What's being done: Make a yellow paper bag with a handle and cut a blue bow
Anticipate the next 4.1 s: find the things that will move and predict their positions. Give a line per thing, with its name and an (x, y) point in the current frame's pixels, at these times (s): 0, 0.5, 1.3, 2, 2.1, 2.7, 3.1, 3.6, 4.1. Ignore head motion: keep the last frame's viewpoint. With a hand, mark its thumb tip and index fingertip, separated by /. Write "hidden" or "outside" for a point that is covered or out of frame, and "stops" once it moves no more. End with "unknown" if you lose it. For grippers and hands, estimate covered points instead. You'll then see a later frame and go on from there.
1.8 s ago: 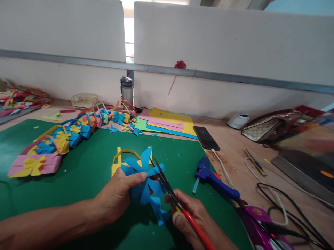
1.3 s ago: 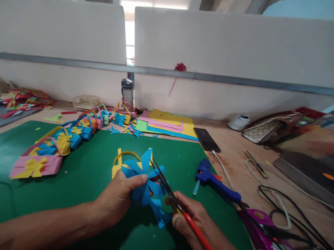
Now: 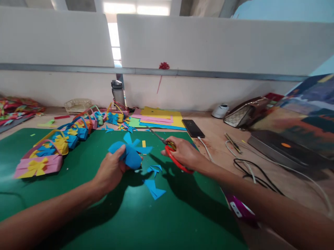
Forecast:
blue paper bow cutout: (129, 151) (120, 156) (137, 171) (154, 190) (155, 187) (154, 186) (152, 185) (151, 188) (151, 188)
scissors with red and yellow handles: (170, 147) (169, 149) (157, 147) stops
left hand: (130, 145)/(133, 150) (117, 149)/(121, 155) (129, 161)/(138, 162) (127, 161)/(132, 158) (131, 166)/(135, 161) (150, 223)/(154, 197) (153, 222)/(154, 200) (120, 203)/(122, 197) (111, 183)/(119, 179)
right hand: (163, 152)/(164, 146) (161, 151)/(166, 145) (158, 149)/(157, 144) (159, 178)/(150, 170) (162, 176)/(152, 168) (169, 171)/(162, 163) (168, 236)/(160, 198) (171, 230)/(167, 204) (177, 205)/(172, 198)

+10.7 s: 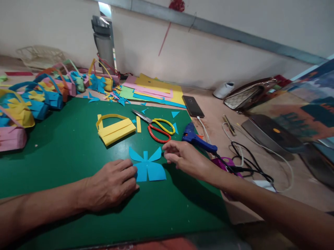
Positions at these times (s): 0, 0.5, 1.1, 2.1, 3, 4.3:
blue paper bow cutout: (147, 166) (147, 165) (140, 162) (138, 167) stops
left hand: (137, 184)/(131, 187) (139, 185)/(130, 185) (127, 161)/(125, 161) (138, 188)/(136, 183) stops
right hand: (166, 154)/(162, 153) (159, 151)/(158, 142) (154, 150)/(153, 137) (149, 151)/(145, 149) (142, 159)/(144, 156) (141, 157)/(145, 158)

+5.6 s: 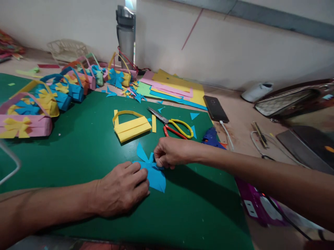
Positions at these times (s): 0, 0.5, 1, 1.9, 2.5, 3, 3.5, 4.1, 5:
left hand: (150, 190)/(148, 185) (147, 190)/(147, 186) (148, 189)/(147, 185) (150, 189)/(148, 184) (150, 189)/(149, 182) (151, 192)/(152, 173) (151, 191)/(152, 174) (150, 190)/(151, 176) (150, 189)/(149, 176)
right hand: (162, 166)/(162, 168) (160, 166)/(159, 167) (162, 164)/(161, 167) (161, 163)/(158, 165) stops

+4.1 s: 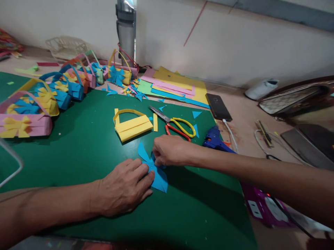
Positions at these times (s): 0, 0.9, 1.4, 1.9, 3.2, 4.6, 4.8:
left hand: (152, 190)/(153, 176) (152, 189)/(151, 176) (151, 189)/(150, 177) (151, 188)/(149, 178) (150, 187)/(146, 181) (151, 190)/(154, 173) (151, 190)/(154, 174)
right hand: (158, 164)/(160, 161) (160, 161)/(159, 163) (158, 160)/(158, 161) (161, 160)/(162, 163) (162, 175)/(164, 187) (161, 166)/(168, 178) (162, 166)/(170, 178)

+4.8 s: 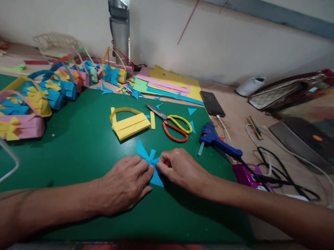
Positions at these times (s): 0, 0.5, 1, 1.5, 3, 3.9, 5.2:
left hand: (151, 187)/(154, 171) (151, 186)/(154, 170) (150, 187)/(155, 169) (149, 185)/(153, 174) (150, 186)/(151, 175) stops
right hand: (161, 163)/(169, 174) (160, 161)/(165, 172) (157, 161)/(163, 169) (158, 161)/(165, 170) (158, 161)/(160, 166) (157, 160)/(159, 162) (160, 159)/(158, 163)

